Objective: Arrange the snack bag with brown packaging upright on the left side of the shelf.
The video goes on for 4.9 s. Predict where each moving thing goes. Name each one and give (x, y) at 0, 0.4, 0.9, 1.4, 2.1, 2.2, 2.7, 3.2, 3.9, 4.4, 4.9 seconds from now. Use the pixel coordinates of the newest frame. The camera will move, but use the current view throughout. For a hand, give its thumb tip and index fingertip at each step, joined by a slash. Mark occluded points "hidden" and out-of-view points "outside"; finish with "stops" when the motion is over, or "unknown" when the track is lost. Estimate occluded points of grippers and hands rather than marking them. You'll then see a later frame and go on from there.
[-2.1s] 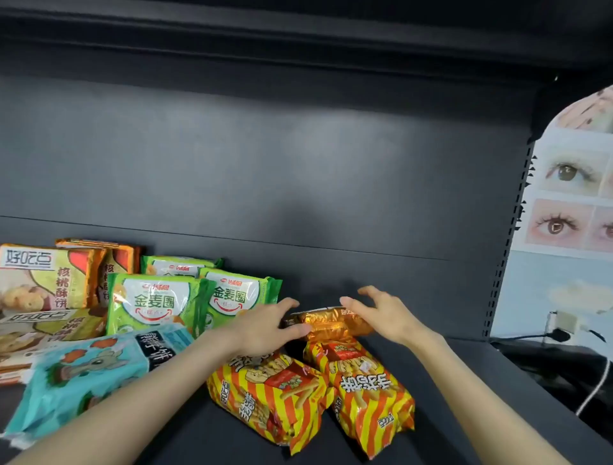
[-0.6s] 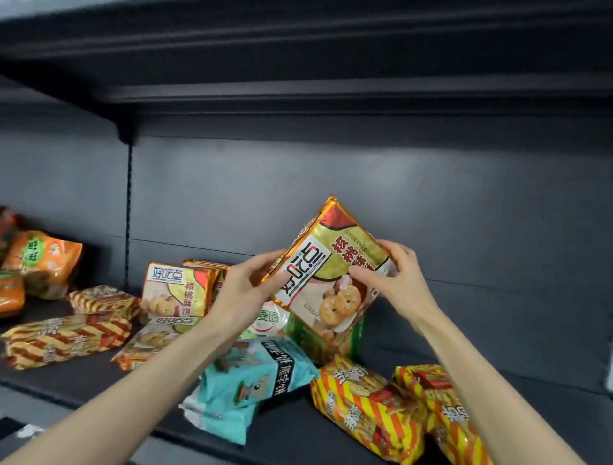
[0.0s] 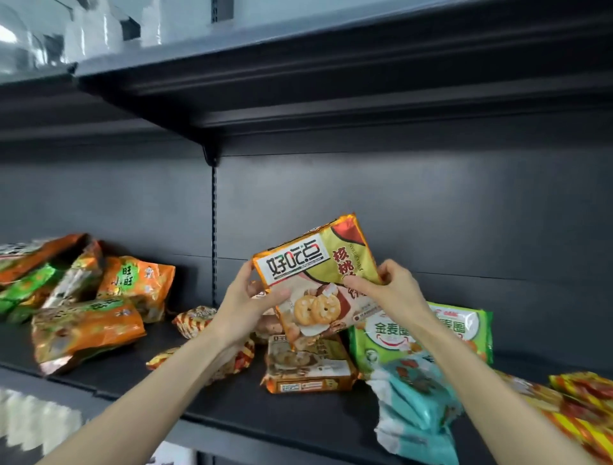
brown walnut cookie pack: (318, 280) (286, 282) (296, 297) (343, 318) (347, 316) (342, 312) (322, 319) (307, 337) (301, 339) stops
brown walnut cookie pack: (308, 362) (308, 362) (308, 362) (308, 362) (296, 355) (288, 347) (262, 321) (253, 314) (260, 300) (293, 292) (295, 292)
left hand: (292, 290)/(280, 258) (253, 273)/(254, 256) (261, 286)/(265, 278) (278, 325)/(285, 312) (278, 332)/(278, 315) (274, 318)/(272, 301) (259, 298)/(255, 289) (250, 288)/(254, 280) (266, 306)/(259, 285) (271, 310)/(275, 283) (269, 318)/(274, 280)
right hand: (343, 276)/(371, 280) (298, 286)/(312, 250) (299, 296)/(298, 275) (332, 320)/(350, 298) (340, 317)/(352, 304) (336, 314)/(348, 298) (315, 322)/(327, 301) (301, 343)/(314, 321) (300, 345)/(324, 310) (300, 339)/(332, 287) (297, 339)/(325, 296)

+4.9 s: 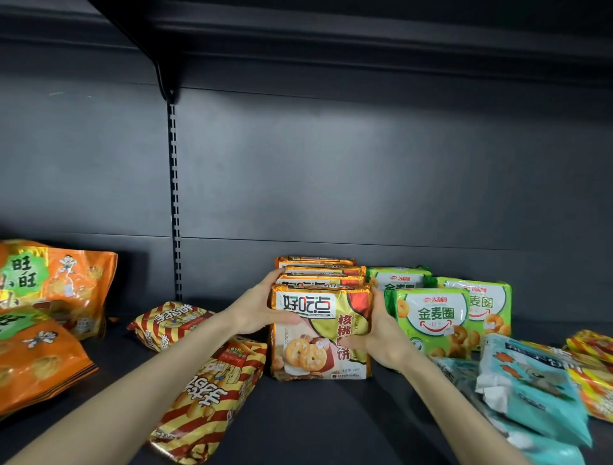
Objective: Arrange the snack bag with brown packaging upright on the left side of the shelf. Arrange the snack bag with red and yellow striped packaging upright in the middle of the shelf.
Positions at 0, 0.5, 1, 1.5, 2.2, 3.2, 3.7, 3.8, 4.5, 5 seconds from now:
dark red and gold striped snack bag: (172, 325) (172, 325) (172, 325) (172, 325) (172, 325) (163, 337) (166, 332) (165, 331) (151, 321) (110, 333)
dark red and gold striped snack bag: (211, 395) (211, 395) (211, 395) (211, 395) (211, 395) (192, 400) (198, 397) (194, 397) (196, 390) (206, 400)
left hand: (298, 319)/(288, 267) (301, 322)/(288, 263) (309, 325)/(289, 260) (304, 324)/(284, 255) (282, 282)/(274, 258) (173, 327)/(167, 297) (186, 325)/(162, 306) (184, 327)/(162, 310) (164, 328)/(156, 299) (156, 312)/(136, 278)
right hand: (339, 341)/(361, 284) (341, 337)/(361, 295) (338, 337)/(365, 278) (338, 336)/(370, 274) (339, 290)/(339, 262) (199, 356)/(222, 313) (189, 367)/(241, 321) (185, 370)/(233, 336) (196, 366)/(258, 320) (222, 384)/(257, 339)

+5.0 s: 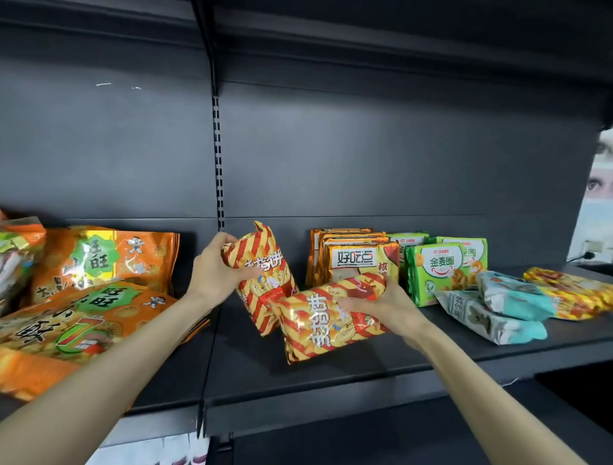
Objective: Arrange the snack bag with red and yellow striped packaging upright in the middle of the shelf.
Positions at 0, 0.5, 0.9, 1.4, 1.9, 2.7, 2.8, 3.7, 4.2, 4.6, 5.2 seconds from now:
dark red and gold striped snack bag: (262, 276) (437, 258) outside outside (587, 217) (546, 229) (544, 232) (543, 241) (540, 241) (536, 236) (568, 240)
dark red and gold striped snack bag: (331, 316) (517, 254) outside outside outside (589, 221) (586, 223) (577, 245) (588, 242) (589, 242) outside
left hand: (266, 267)/(242, 244) (401, 235)/(360, 198) (544, 242)/(501, 222) (584, 218)/(551, 209) (570, 204)/(547, 191) (530, 218)/(512, 211) (527, 220)/(510, 214) (541, 221)/(515, 219) (548, 243)/(520, 218) (549, 241)/(520, 222) (561, 240)/(541, 230)
right hand: (338, 306)/(347, 278) (524, 251)/(544, 232) outside outside outside/(612, 224) (569, 233)/(556, 225) (566, 235)/(552, 228) (560, 259)/(541, 252) (556, 258)/(549, 241) (558, 258)/(547, 244) (581, 245)/(572, 234)

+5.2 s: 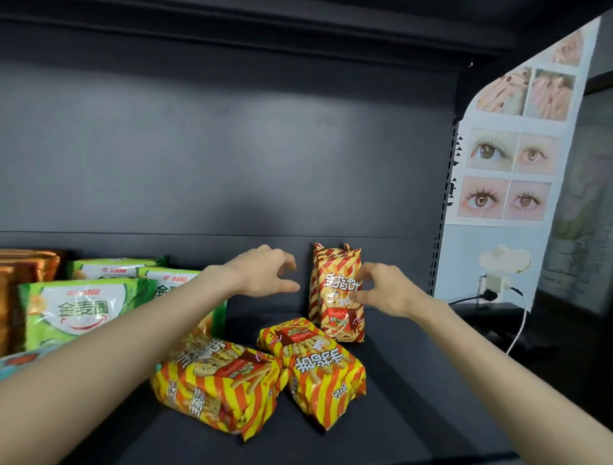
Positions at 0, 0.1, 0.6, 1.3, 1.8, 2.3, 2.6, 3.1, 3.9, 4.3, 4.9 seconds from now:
bright yellow and red striped snack bag: (220, 382) (220, 382) (236, 384) (230, 396) (232, 402) (236, 413) (238, 393) (245, 330) (268, 270) (265, 264) (261, 341)
bright yellow and red striped snack bag: (314, 367) (314, 367) (314, 367) (338, 379) (360, 366) (361, 350) (378, 364) (342, 355) (308, 304) (305, 308) (346, 336)
left hand: (301, 284)/(296, 264) (291, 294)/(285, 273) (250, 378)/(231, 348) (275, 407)/(231, 343) (293, 404)/(224, 350) (288, 424)/(242, 381) (290, 387)/(247, 339) (256, 308)/(226, 293) (264, 251)/(256, 231) (264, 236)/(256, 222) (287, 294)/(269, 288)
right hand: (348, 291)/(354, 272) (338, 296)/(343, 277) (307, 358)/(319, 323) (333, 393)/(346, 347) (369, 386)/(384, 332) (379, 358)/(397, 305) (391, 339)/(411, 289) (350, 310)/(356, 294) (309, 269)/(324, 261) (306, 274)/(318, 265) (349, 290)/(353, 277)

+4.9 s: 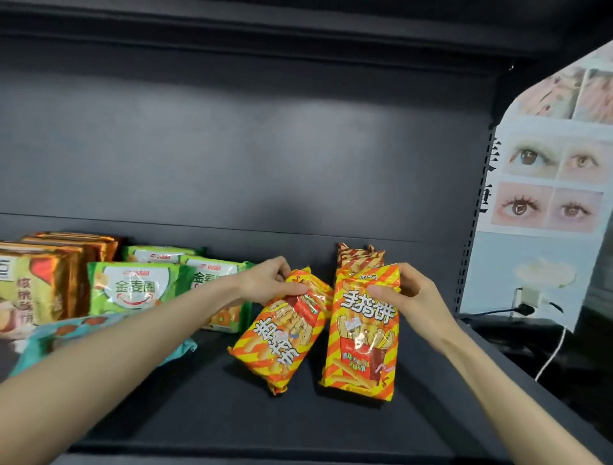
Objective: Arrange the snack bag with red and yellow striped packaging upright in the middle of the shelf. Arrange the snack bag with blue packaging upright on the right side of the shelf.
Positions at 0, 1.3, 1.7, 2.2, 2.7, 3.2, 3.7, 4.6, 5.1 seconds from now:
bright yellow and red striped snack bag: (284, 329) (281, 305) (287, 276) (284, 284) (272, 282) (270, 278) (265, 282) stops
bright yellow and red striped snack bag: (364, 331) (335, 324) (328, 303) (319, 296) (300, 298) (300, 296) (300, 295) (291, 295) (288, 284)
left hand: (310, 287)/(294, 280) (296, 275)/(289, 251) (307, 243)/(306, 234) (289, 260)/(295, 243) (283, 249)/(288, 247) (285, 255)/(290, 246) (286, 257)/(286, 249) (185, 255)/(186, 230) (36, 334)/(39, 317)
right hand: (369, 287)/(374, 275) (341, 303)/(351, 276) (331, 278)/(344, 259) (318, 268)/(326, 258) (298, 267)/(309, 261) (297, 268)/(311, 253) (304, 269)/(308, 243) (254, 262)/(259, 247) (122, 330)/(180, 294)

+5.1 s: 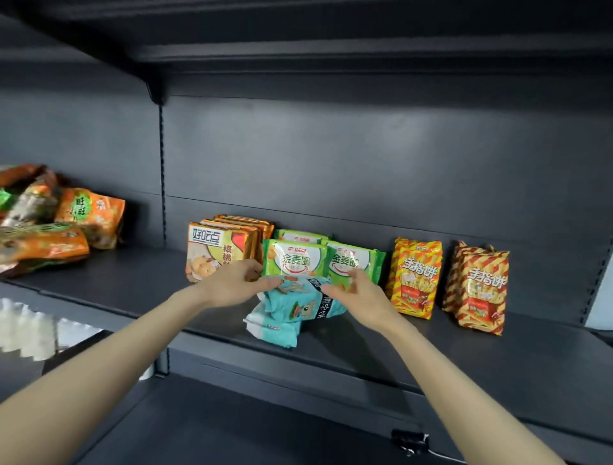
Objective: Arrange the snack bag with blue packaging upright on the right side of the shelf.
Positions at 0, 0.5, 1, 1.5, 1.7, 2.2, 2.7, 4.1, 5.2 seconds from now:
blue bear biscuit bag: (303, 298) (307, 299) (307, 308) (343, 318) (385, 318) (565, 336) outside (528, 306) (519, 301)
blue bear biscuit bag: (276, 327) (276, 327) (263, 320) (297, 303) (335, 300) (484, 315) (578, 309) (513, 289) (524, 278)
left hand: (281, 278)/(267, 269) (274, 268)/(281, 292) (271, 299)/(280, 293) (302, 281)/(313, 288) (338, 288)/(341, 279) (485, 314)/(469, 285) (587, 287)/(575, 267) (521, 259)/(517, 252) (548, 258)/(532, 247)
right hand: (322, 284)/(345, 267) (291, 281)/(323, 276) (277, 294)/(305, 283) (322, 322)/(331, 286) (368, 328)/(378, 288) (588, 349)/(583, 305) outside (561, 305)/(560, 281) (564, 293)/(562, 270)

